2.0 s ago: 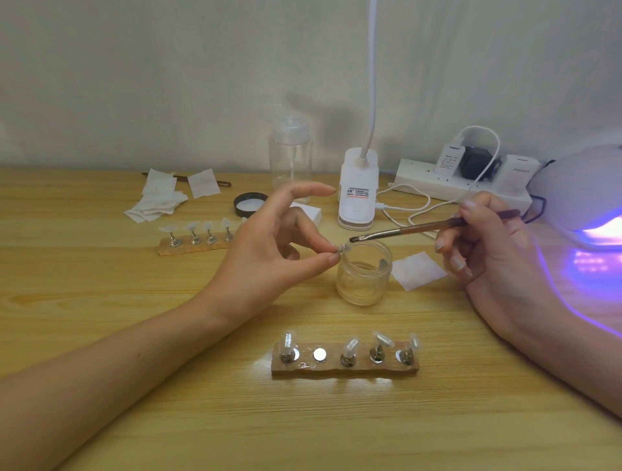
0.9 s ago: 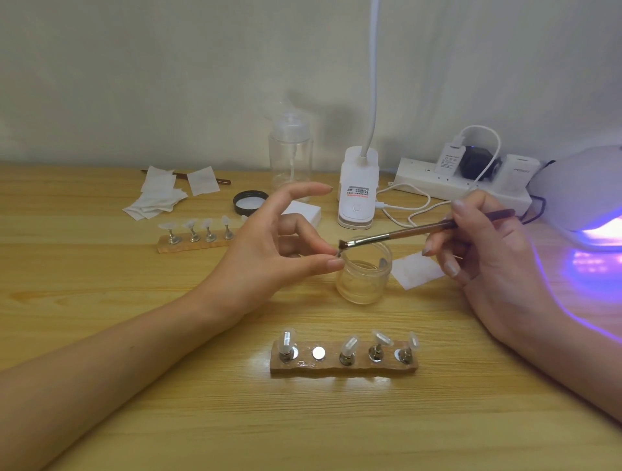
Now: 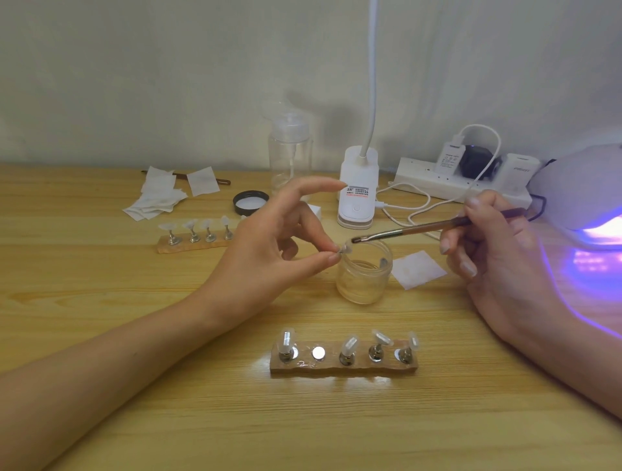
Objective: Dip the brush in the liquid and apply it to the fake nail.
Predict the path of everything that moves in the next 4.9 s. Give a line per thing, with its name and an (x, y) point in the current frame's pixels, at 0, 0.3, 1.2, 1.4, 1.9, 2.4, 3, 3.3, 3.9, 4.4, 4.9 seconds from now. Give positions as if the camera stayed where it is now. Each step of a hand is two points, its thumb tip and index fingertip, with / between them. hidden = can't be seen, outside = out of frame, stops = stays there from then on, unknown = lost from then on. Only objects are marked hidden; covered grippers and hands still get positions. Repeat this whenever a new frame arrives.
brown-handled nail brush: (437, 225) (433, 229) (425, 229) (429, 225) (426, 228) (432, 223) (432, 228) (437, 229) (438, 228) (446, 227) (447, 224)
clear fake nail on metal peg: (344, 250) (344, 251) (344, 251) (345, 251) (344, 251) (345, 251) (342, 251) (344, 252) (342, 251) (341, 245) (300, 186)
left hand: (341, 250)/(340, 182) (342, 249)/(344, 181) (345, 247)/(349, 188) (344, 248)/(348, 191) (340, 249)/(346, 191) (340, 252)/(345, 194) (344, 248)/(346, 187) (344, 248)/(346, 190) (343, 249)/(347, 190) (340, 243)/(340, 182) (310, 200)/(289, 80)
right hand: (463, 194)/(476, 220) (463, 195)/(466, 219) (450, 194)/(456, 221) (460, 193)/(461, 217) (450, 196)/(455, 220) (461, 190)/(472, 219) (461, 195)/(465, 218) (463, 194)/(467, 219) (469, 192)/(473, 219) (473, 195)/(478, 219) (473, 194)/(480, 217)

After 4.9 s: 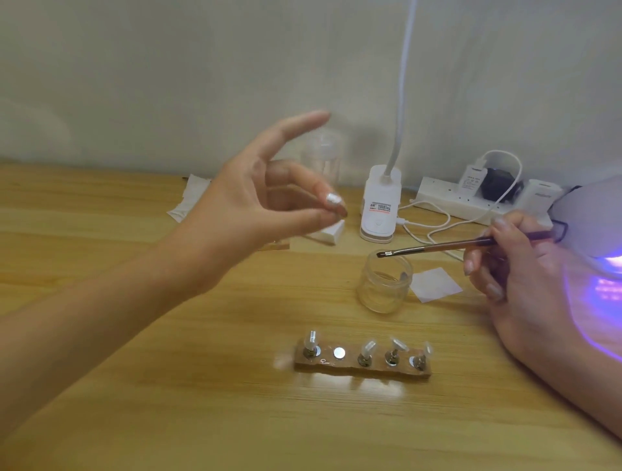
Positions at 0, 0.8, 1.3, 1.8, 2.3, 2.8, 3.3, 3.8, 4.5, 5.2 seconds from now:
brown-handled nail brush: (466, 244) (466, 246) (467, 243) (467, 241) (469, 231) (457, 239) (450, 242) (447, 246) (454, 243) (456, 243)
clear fake nail on metal peg: (334, 203) (338, 344) stops
clear fake nail on metal peg: (365, 354) (365, 354) (368, 354) (357, 281) (347, 214) (351, 252) (364, 260) (366, 262) stops
left hand: (343, 216)/(329, 112) (350, 345)/(367, 274) (376, 365)/(398, 260) (393, 351)/(434, 303) (358, 223)/(348, 167) (359, 252)/(349, 193) (367, 263)/(361, 198) (360, 261)/(360, 207) (368, 266)/(365, 204) (371, 271)/(366, 209)
right hand: (491, 217)/(497, 240) (492, 218)/(497, 240) (492, 217)/(498, 241) (496, 217)/(497, 236) (496, 216)/(486, 228) (488, 221)/(489, 235) (481, 220)/(487, 239) (472, 220)/(483, 240) (482, 220)/(494, 238) (477, 221)/(494, 242)

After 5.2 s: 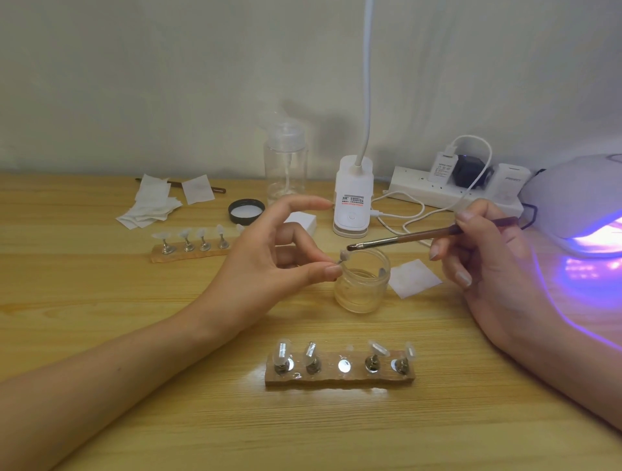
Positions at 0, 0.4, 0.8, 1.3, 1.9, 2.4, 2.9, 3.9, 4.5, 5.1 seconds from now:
left hand: (344, 270)/(335, 201) (343, 270)/(336, 206) (344, 272)/(338, 204) (339, 262)/(338, 198) (339, 258)/(338, 192) (340, 254)/(341, 197) (340, 254)/(343, 202) (341, 256)/(340, 215) stops
right hand: (452, 208)/(471, 230) (449, 211)/(465, 233) (452, 210)/(463, 231) (451, 209)/(462, 230) (453, 208)/(461, 232) (456, 207)/(467, 225) (449, 207)/(458, 229) (454, 207)/(465, 230) (461, 205)/(474, 230) (470, 203)/(484, 229)

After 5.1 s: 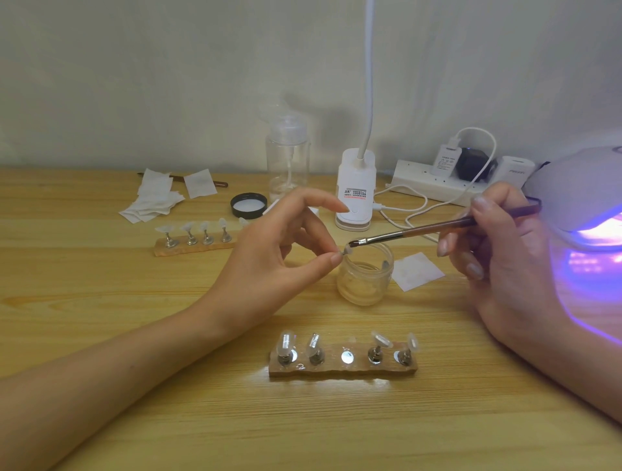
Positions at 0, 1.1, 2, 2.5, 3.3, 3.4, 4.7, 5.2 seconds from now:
right hand: (473, 195)/(488, 221) (466, 202)/(480, 226) (472, 195)/(486, 221) (467, 197)/(478, 223) (476, 200)/(487, 222) (473, 197)/(484, 222) (457, 201)/(470, 223) (471, 196)/(482, 222)

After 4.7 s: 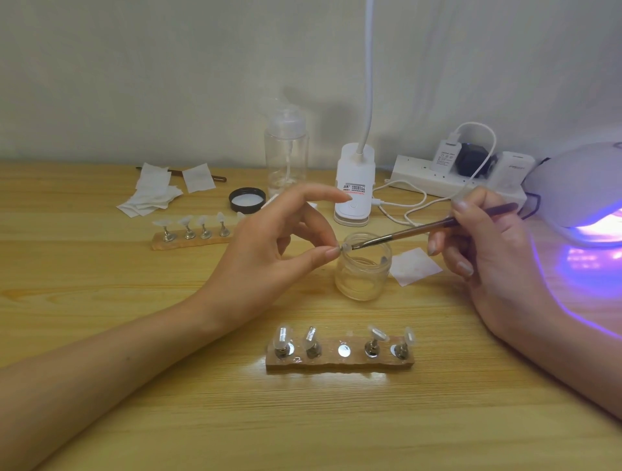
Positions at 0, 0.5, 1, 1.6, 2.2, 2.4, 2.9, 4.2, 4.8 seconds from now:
brown-handled nail brush: (434, 226) (439, 222) (436, 225) (443, 225) (447, 223) (447, 224) (447, 224) (448, 223) (434, 222)
clear fake nail on metal peg: (344, 248) (344, 248) (343, 248) (328, 226) (324, 207) (350, 283) (358, 356) hidden (343, 345)
clear fake nail on metal peg: (374, 343) (374, 343) (374, 343) (374, 343) (374, 343) (374, 343) (374, 343) hidden (325, 223)
left hand: (340, 243)/(346, 193) (340, 242)/(345, 196) (342, 244)/(347, 196) (327, 230)/(320, 181) (326, 228)/(320, 155) (358, 287)/(364, 187) (364, 346)/(401, 237) (384, 307)/(479, 255) (333, 232)/(323, 175)
right hand: (455, 195)/(468, 218) (469, 191)/(480, 216) (465, 191)/(478, 217) (467, 193)/(482, 218) (470, 196)/(483, 216) (469, 197)/(481, 217) (469, 197)/(480, 217) (470, 196)/(481, 217) (471, 189)/(462, 211)

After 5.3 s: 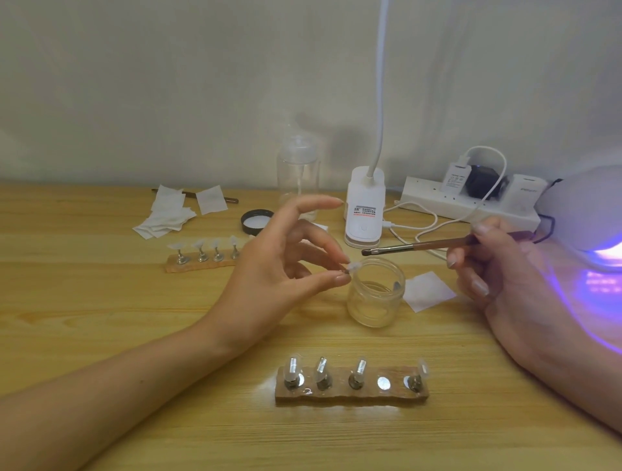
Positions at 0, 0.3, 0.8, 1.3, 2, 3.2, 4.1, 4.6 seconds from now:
brown-handled nail brush: (447, 243) (445, 247) (445, 250) (437, 251) stops
left hand: (353, 274)/(341, 202) (356, 276)/(348, 209) (349, 270)/(348, 211) (350, 266)/(357, 208) (350, 265)/(356, 206) (352, 267)/(361, 212) (352, 276)/(354, 222) (352, 280)/(353, 224)
right hand: (478, 223)/(481, 238) (472, 223)/(483, 243) (468, 220)/(484, 244) (465, 224)/(478, 248) (467, 224)/(479, 250) stops

